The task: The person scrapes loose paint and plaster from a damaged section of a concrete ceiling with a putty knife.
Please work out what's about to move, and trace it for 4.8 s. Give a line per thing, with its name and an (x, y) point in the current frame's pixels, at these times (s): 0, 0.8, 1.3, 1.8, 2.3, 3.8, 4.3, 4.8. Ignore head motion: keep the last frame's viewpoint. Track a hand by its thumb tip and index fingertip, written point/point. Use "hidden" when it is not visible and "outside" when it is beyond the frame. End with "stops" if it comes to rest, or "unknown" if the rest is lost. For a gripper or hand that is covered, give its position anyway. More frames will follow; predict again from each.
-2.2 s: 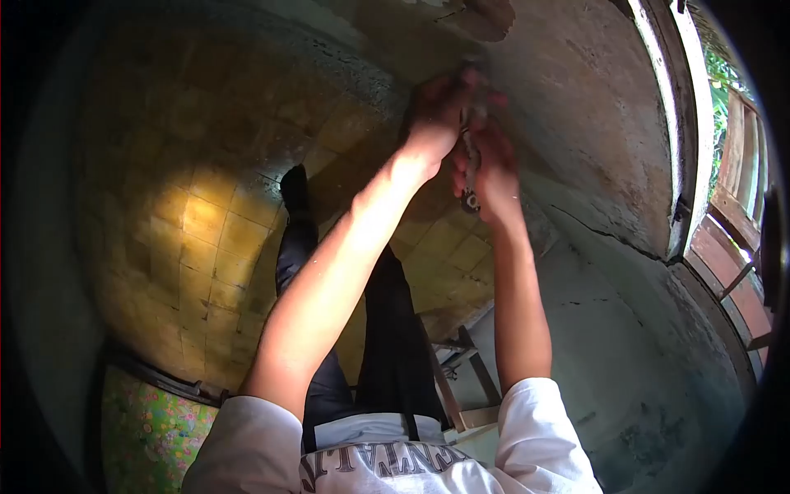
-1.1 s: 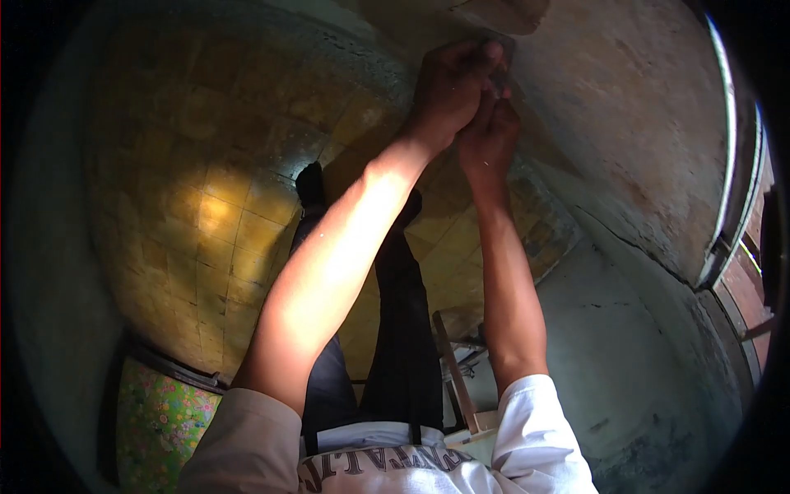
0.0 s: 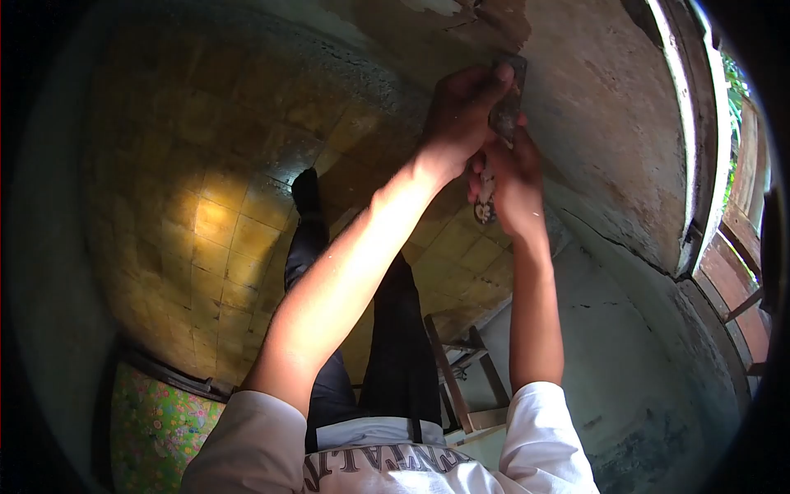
putty knife with speckled handle: (500, 136) (536, 138) (523, 146) (524, 130) (523, 122) (531, 133) (525, 132) (525, 173)
left hand: (506, 75)/(511, 98) (515, 65)/(529, 101) (506, 60)/(524, 83) (509, 62)/(525, 90) (515, 60)/(524, 80) (521, 69)/(538, 98) (528, 69)/(538, 99) (512, 89)/(560, 116)
right hand: (493, 130)/(478, 124) (523, 148)/(528, 123) (520, 137)/(512, 132) (509, 133)/(517, 102) (526, 118)/(508, 122) (531, 131)/(515, 144) (527, 120)/(518, 120) (530, 170)/(513, 167)

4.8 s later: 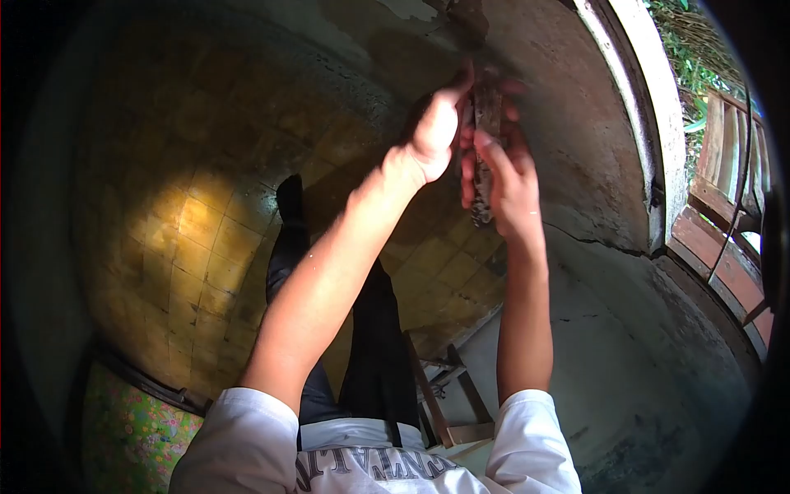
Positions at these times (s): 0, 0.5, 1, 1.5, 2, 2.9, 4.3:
putty knife with speckled handle: (486, 136) (484, 108) (491, 99) (489, 101) (460, 56) (493, 103) (521, 110)
left hand: (471, 66)/(514, 89) (482, 58)/(492, 81) (483, 58)/(497, 82) (483, 57)/(495, 85) (440, 11)/(469, 26) (486, 61)/(502, 83) (491, 45)/(515, 72)
right hand: (489, 130)/(477, 134) (482, 96)/(472, 100) (489, 95)/(482, 100) (485, 96)/(479, 113) (453, 34)/(450, 58) (491, 94)/(489, 109) (514, 112)/(519, 79)

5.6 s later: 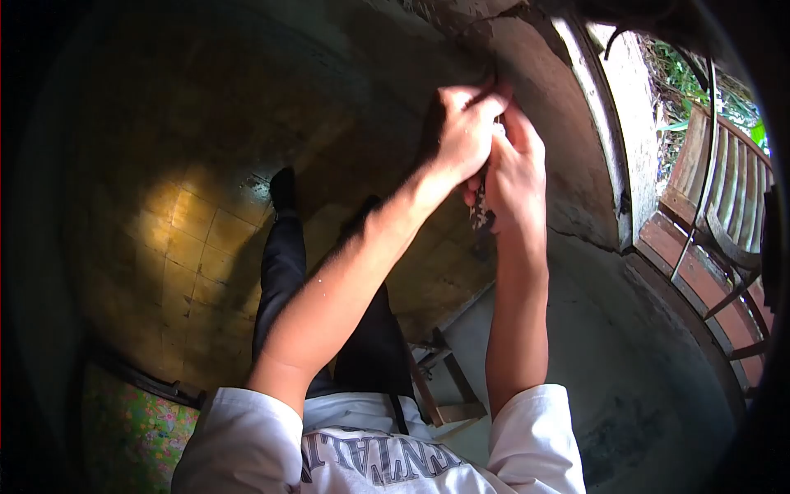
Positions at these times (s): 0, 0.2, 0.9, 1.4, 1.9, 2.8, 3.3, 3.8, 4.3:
putty knife with speckled handle: (492, 138) (504, 142) (503, 135) (499, 136) (504, 140) (498, 144) (499, 149) (458, 118) (482, 155)
left hand: (502, 88)/(507, 96) (512, 94)/(513, 110) (512, 81)/(501, 112) (505, 90)/(513, 115) (502, 79)/(502, 111) (494, 94)/(492, 118) (505, 86)/(487, 102) (461, 65)/(470, 97) (485, 118)/(486, 120)
right hand: (482, 122)/(476, 96) (496, 127)/(483, 101) (492, 125)/(484, 106) (492, 125)/(478, 113) (511, 111)/(481, 105) (501, 116)/(483, 121) (511, 115)/(489, 117) (462, 89)/(448, 92) (492, 138)/(481, 108)

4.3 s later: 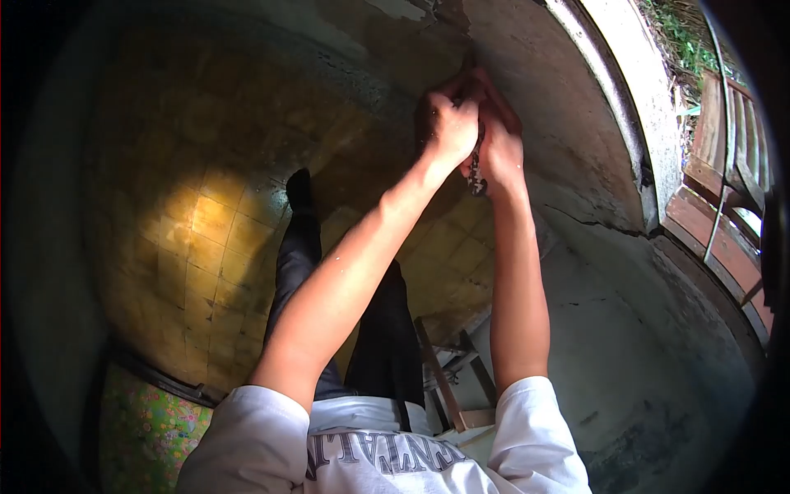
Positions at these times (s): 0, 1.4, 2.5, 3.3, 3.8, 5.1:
putty knife with speckled handle: (478, 128) (449, 95) (441, 85) (449, 90) (456, 89) (478, 114)
left hand: (476, 88)/(479, 92) (448, 59)/(454, 75) (442, 55)/(445, 69) (446, 56)/(451, 70) (454, 59)/(459, 74) (461, 65)/(475, 87)
right hand: (484, 107)/(470, 79) (445, 92)/(441, 87) (431, 87)/(419, 88) (441, 89)/(432, 90) (448, 96)/(437, 96) (476, 133)/(484, 100)

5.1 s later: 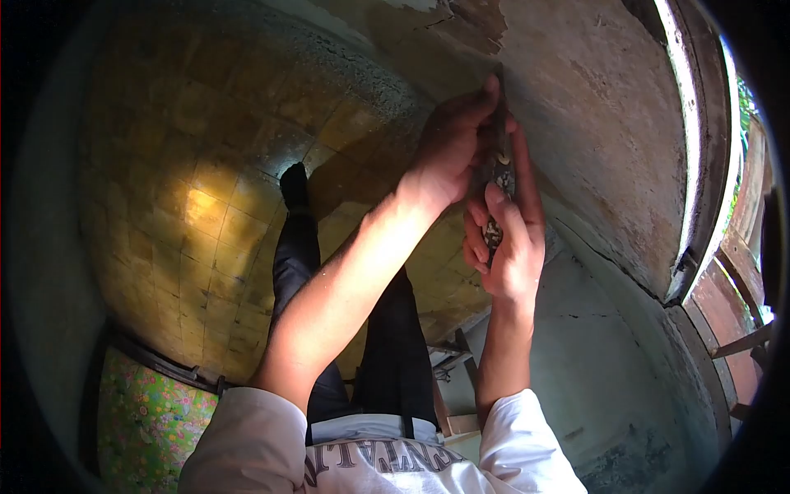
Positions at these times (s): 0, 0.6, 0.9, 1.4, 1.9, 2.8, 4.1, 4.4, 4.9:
left hand: (485, 81)/(500, 113) (481, 84)/(500, 118) (484, 74)/(500, 107) (494, 75)/(511, 106) (488, 72)/(504, 104) (491, 58)/(508, 100) (503, 71)/(508, 107) (509, 91)/(514, 125) (492, 79)/(498, 110)
right hand: (495, 191)/(511, 135) (504, 177)/(487, 152) (503, 173)/(493, 142) (515, 182)/(498, 149) (501, 175)/(488, 145) (506, 166)/(490, 136) (494, 159)/(485, 126) (507, 173)/(489, 146) (499, 164)/(486, 139)

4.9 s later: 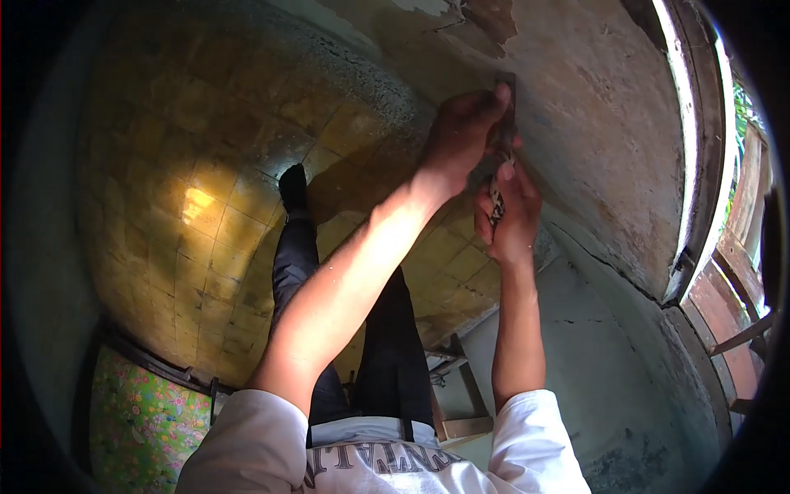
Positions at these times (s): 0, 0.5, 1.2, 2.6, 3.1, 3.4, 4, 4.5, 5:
putty knife with speckled handle: (504, 148) (487, 142) (511, 154) (525, 162) (511, 157) (512, 149) (502, 147) (508, 156) (494, 146)
left hand: (499, 83)/(504, 113) (485, 75)/(493, 111) (502, 83)/(516, 119) (511, 78)/(528, 123) (485, 64)/(505, 104) (498, 75)/(514, 115) (497, 69)/(511, 112) (480, 56)/(499, 87) (492, 72)/(502, 102)
right hand: (503, 165)/(491, 141) (488, 155)/(478, 133) (510, 166)/(502, 143) (533, 173)/(506, 164) (523, 149)/(498, 144) (517, 160)/(496, 151) (513, 159)/(489, 147) (516, 139)/(487, 148) (501, 152)/(480, 143)

